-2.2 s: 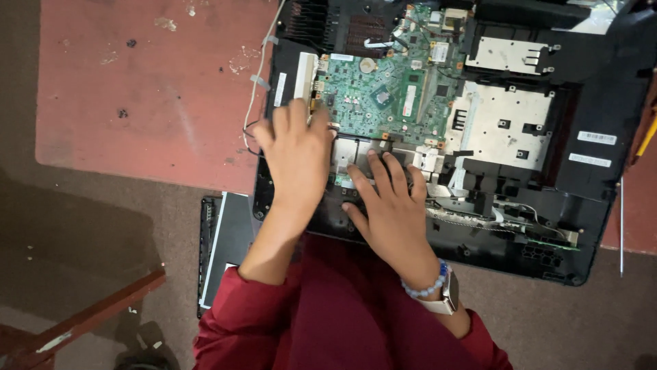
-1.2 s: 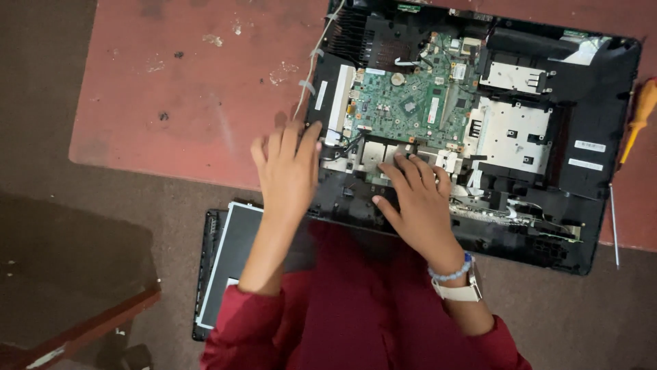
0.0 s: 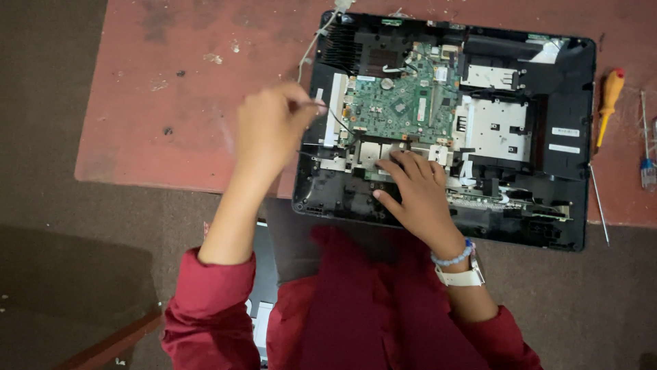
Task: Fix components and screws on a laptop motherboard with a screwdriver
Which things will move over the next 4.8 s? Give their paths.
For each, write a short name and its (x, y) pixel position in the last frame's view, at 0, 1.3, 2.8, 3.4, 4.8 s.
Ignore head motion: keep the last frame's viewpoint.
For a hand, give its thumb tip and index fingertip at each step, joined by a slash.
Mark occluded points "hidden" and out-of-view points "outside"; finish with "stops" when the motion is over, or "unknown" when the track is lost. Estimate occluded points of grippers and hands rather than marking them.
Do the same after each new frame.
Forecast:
thin black cable: (333, 114) (379, 123) (332, 173) (339, 163) (333, 163)
left hand: (320, 107)/(311, 110) (387, 124)/(387, 127) (355, 168)/(345, 167) (373, 153)/(369, 158) (354, 160)/(348, 159)
right hand: (374, 190)/(378, 161) (396, 165)/(367, 179) (369, 160)/(376, 161) (374, 148)/(377, 151) (370, 163)/(378, 165)

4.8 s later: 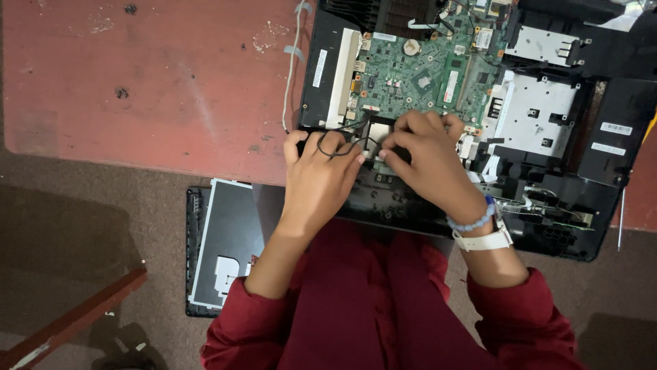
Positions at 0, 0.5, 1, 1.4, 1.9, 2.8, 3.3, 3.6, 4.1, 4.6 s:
left hand: (363, 153)/(355, 150) (362, 153)/(355, 151) (362, 151)/(356, 154) (362, 152)/(357, 154) (364, 151)/(358, 152) (365, 149)/(357, 150) (364, 153)/(352, 156) (329, 150)/(314, 154) (322, 169)/(308, 152) (321, 173)/(304, 155)
right hand: (381, 153)/(390, 156) (380, 155)/(393, 154) (379, 154)/(392, 154) (381, 153)/(390, 153) (381, 154)/(389, 155) (385, 147)/(389, 156) (376, 146)/(383, 141) (374, 145)/(380, 142) stops

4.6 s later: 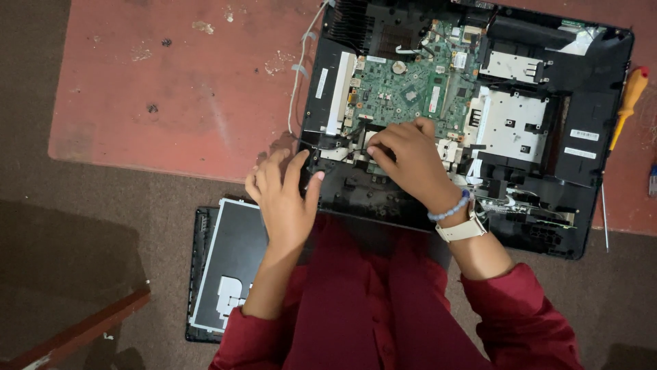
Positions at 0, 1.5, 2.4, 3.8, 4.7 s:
open black computer chassis with motherboard: (460, 120) (457, 127) (393, 117) (411, 126) (421, 125)
thin black cable: (339, 147) (320, 140) stops
silver hard drive: hidden hidden outside (606, 163) (591, 122)
left hand: (322, 173)/(307, 156) (303, 185)/(294, 153) (297, 172)/(279, 143) (478, 264)/(459, 252) (593, 162)/(575, 161)
right hand: (371, 147)/(371, 146) (502, 225)/(507, 199) outside (627, 176)/(656, 155) (599, 152)/(569, 137)

